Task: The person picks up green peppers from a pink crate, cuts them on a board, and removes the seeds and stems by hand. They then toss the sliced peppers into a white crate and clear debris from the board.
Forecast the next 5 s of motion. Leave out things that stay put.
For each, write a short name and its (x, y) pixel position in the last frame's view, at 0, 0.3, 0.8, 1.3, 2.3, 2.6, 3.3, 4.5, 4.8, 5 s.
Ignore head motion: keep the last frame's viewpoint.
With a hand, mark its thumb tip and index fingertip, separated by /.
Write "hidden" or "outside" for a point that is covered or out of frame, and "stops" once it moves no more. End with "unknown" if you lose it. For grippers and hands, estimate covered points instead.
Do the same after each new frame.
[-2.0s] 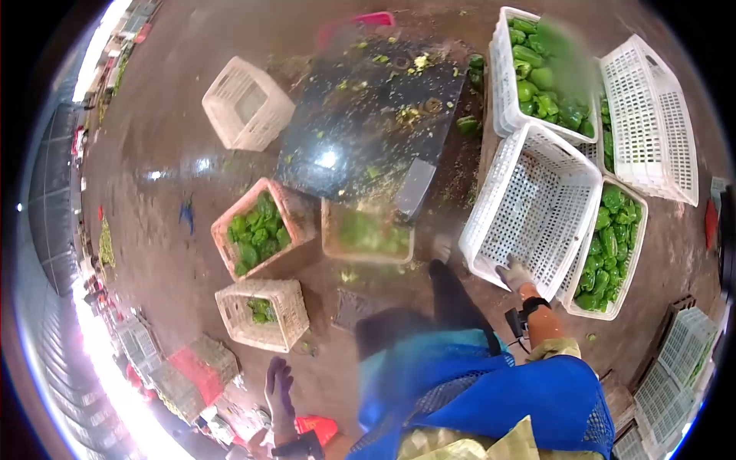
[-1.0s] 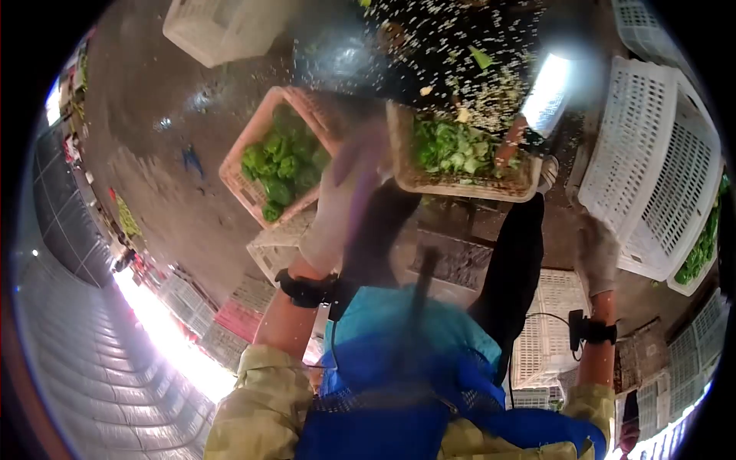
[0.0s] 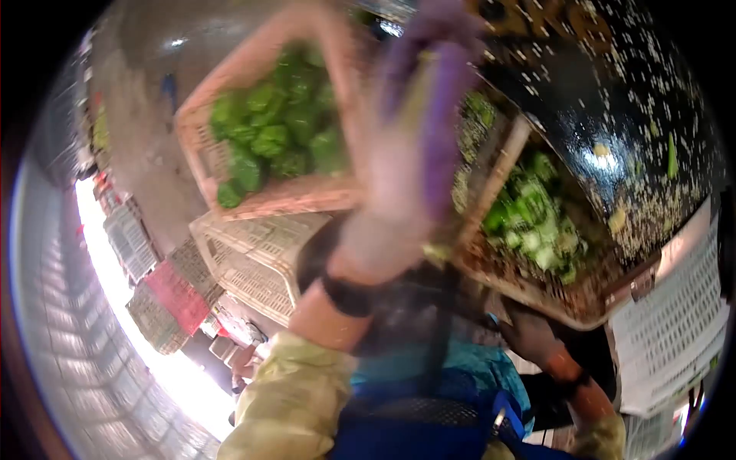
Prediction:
pink plastic crate: (276, 121) (276, 121) (276, 121) (267, 132) (285, 176) (286, 167) (276, 153) (302, 122) stops
green bell pepper: hidden hidden hidden hidden hidden hidden hidden hidden (355, 103) (320, 109)
left hand: (444, 62)/(457, 28) (616, 77)/outside unknown
right hand: (499, 323)/(504, 297) (584, 354)/(588, 332) unknown

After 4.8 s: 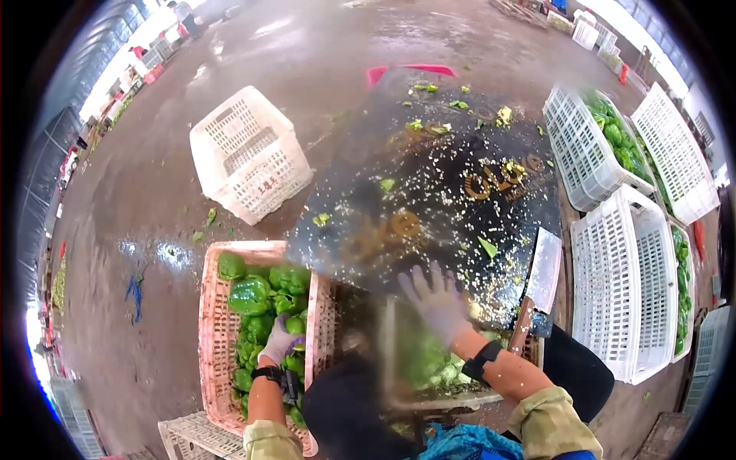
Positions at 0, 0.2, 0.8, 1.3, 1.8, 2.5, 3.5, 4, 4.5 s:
cleaver with wooden handle: (541, 279) (541, 279) (555, 294) (516, 257) (458, 296) (453, 250) (451, 268) stops
green bell pepper: (296, 325) (275, 328) (430, 285) (422, 282) (435, 274) (447, 252) (467, 211) stops
long green pepper: hidden hidden hidden hidden hidden hidden hidden (250, 321) (309, 303)
left hand: (307, 337)/(288, 317) (279, 333)/(260, 315) (464, 305)/(425, 260) (421, 303)/(399, 276) (422, 297)/(396, 272) (432, 282)/(411, 259) (263, 305)/(254, 270) (255, 306)/(233, 289) (311, 356)/(290, 295)
right hand: (422, 300)/(404, 275) (430, 328)/(411, 300) (525, 356)/(551, 313) (537, 359)/(552, 312) (509, 368)/(506, 323) (480, 306)/(483, 269) (470, 322)/(475, 290) (471, 323)/(479, 294) (471, 326)/(473, 302)

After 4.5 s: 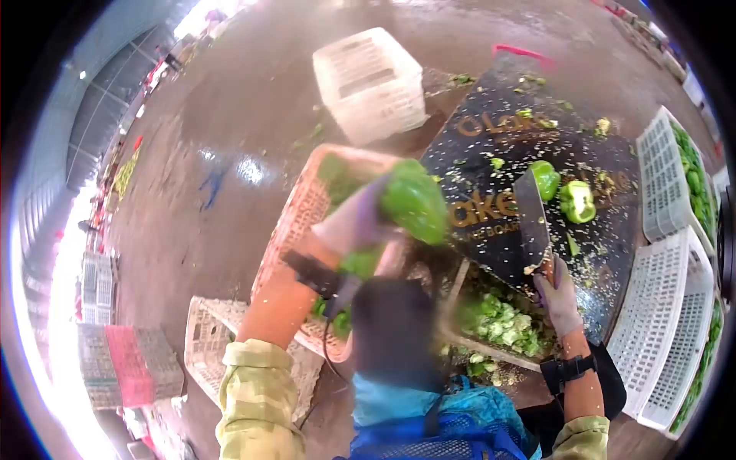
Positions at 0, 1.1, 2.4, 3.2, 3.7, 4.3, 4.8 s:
cleaver with wooden handle: (535, 227) (529, 237) (499, 217) (531, 237) (523, 226) (498, 221) (493, 258)
long green pepper: (414, 202) (512, 244) (535, 186) stops
small green pepper: hidden hidden hidden (502, 233) (503, 231) (512, 238) (548, 219)
left hand: (410, 237)/(412, 178) (500, 231)/(487, 216) (332, 254)/(313, 240) (506, 258)/(491, 211) (492, 249)/(472, 216) (488, 237)/(478, 222) (435, 181)/(420, 156)
right hand: (539, 275)/(546, 257) (545, 291)/(552, 264) (515, 266)/(523, 244) (541, 297)/(553, 273) (540, 302)/(553, 272) (519, 277)/(525, 252) (513, 288)/(516, 263)

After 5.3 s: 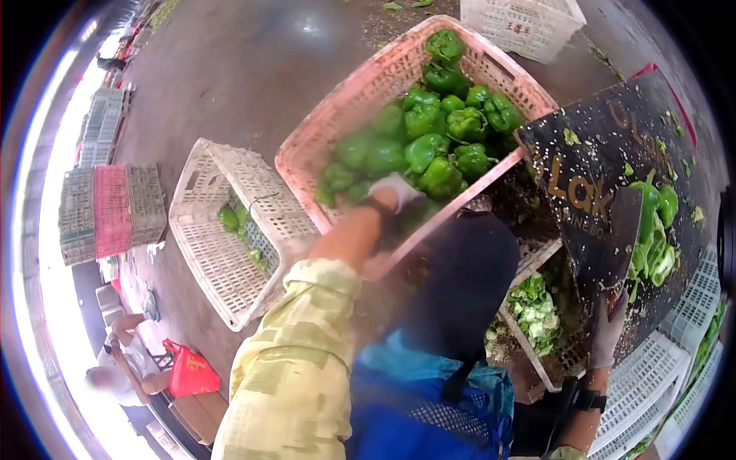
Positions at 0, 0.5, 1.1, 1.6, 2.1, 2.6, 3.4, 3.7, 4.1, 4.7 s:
cleaver with wooden handle: (615, 244) (620, 245) (638, 289) (628, 240) (620, 246) (653, 227) (609, 227) (611, 232) (616, 249) (661, 307)
dark green pepper: (416, 209) (433, 162) (595, 230) (595, 237) (598, 233) (646, 198) (639, 212) stops
large green pepper: hidden hidden hidden hidden hidden hidden hidden (394, 168) (508, 136) (622, 286)
left hand: (421, 194)/(402, 187) (432, 157)/(426, 120) (610, 238)/(603, 202) (602, 237)/(598, 202) (603, 235)/(598, 203) (645, 223)/(637, 173) (407, 141)/(385, 138) (392, 164)/(389, 149) (476, 141)/(493, 112) (590, 283)/(597, 284)
right hand: (605, 297)/(617, 283) (601, 295)/(617, 281) (610, 350)/(631, 335) (618, 298)/(631, 285) (598, 302)/(612, 292) (640, 277)/(656, 267) (596, 285)/(610, 271) (593, 286)/(608, 272) (598, 308)/(617, 289) (628, 352)/(640, 341)

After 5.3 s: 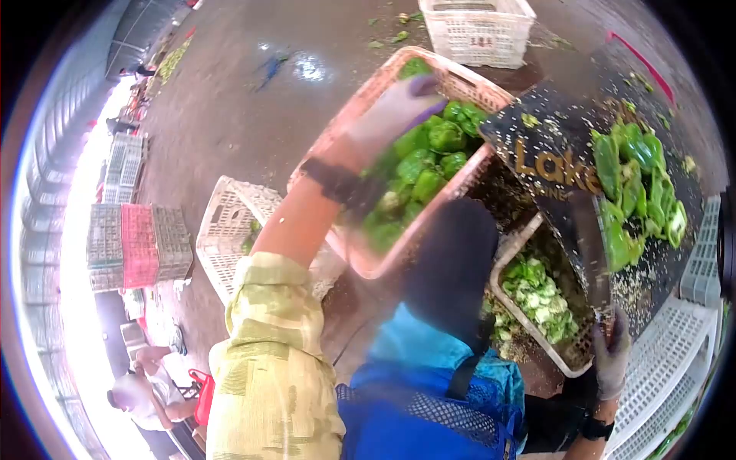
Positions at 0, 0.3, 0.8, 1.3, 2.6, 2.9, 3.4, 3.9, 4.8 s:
cleaver with wooden handle: (590, 255) (607, 219) (605, 220) (595, 225) (600, 205) (593, 181) (579, 199) (596, 198) (605, 204)
green bell pepper: hidden hidden (370, 211) (563, 194) (589, 188) (590, 190) (609, 178) stops
green bell pepper: hidden hidden hidden hidden hidden hidden hidden (359, 189) (588, 175)
left hand: (447, 101)/(443, 78) (378, 218)/(380, 200) (375, 201)/(374, 189) (589, 186)/(576, 181) (592, 192)/(585, 179) (592, 188)/(581, 177) (538, 86)/(532, 79) (372, 171)/(350, 156) (587, 191)/(575, 133)
right hand: (601, 329)/(615, 303) (614, 277)/(626, 256) (609, 273)/(623, 256) (589, 290)/(604, 271) (589, 267)/(602, 254) (590, 245)/(604, 229) (587, 254)/(595, 236) (594, 252)/(604, 237) (604, 262)/(617, 244)

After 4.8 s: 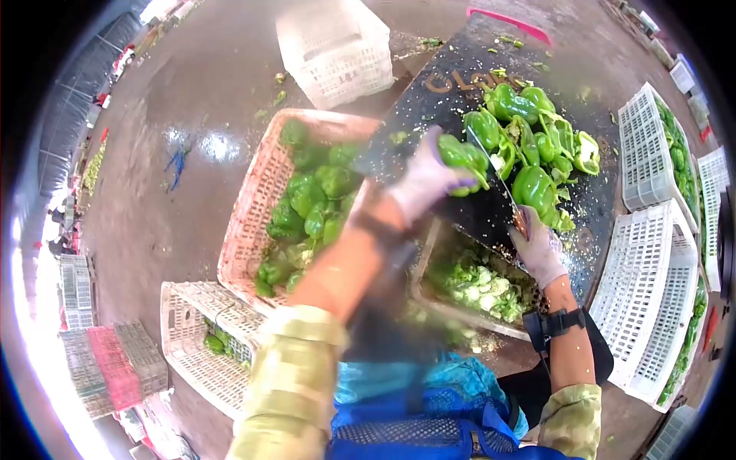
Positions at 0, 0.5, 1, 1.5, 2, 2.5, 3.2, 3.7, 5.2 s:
cleaver with wooden handle: (492, 178) (490, 210) (490, 207) (466, 200) (494, 214) (513, 219) (524, 285) (497, 234) (467, 181)
green bell pepper: (462, 162) (459, 190) (460, 191) (472, 185) (490, 217) (471, 222) (468, 190) (472, 206) hidden
left hand: (466, 177)/(437, 130) (466, 222)/(437, 161) (467, 223)/(435, 166) (473, 215)/(444, 164) (485, 244)/(471, 185) (469, 252)/(458, 188) (476, 211)/(450, 163) (474, 236)/(453, 177) (289, 279)/(287, 264)
right hand: (514, 230)/(522, 208) (510, 278)/(521, 250) (520, 289)/(530, 256) (508, 271)/(517, 238) (517, 280)/(526, 270) (526, 286)/(536, 266) (555, 341)/(557, 318) (511, 307)/(522, 283) (489, 234)/(493, 215)

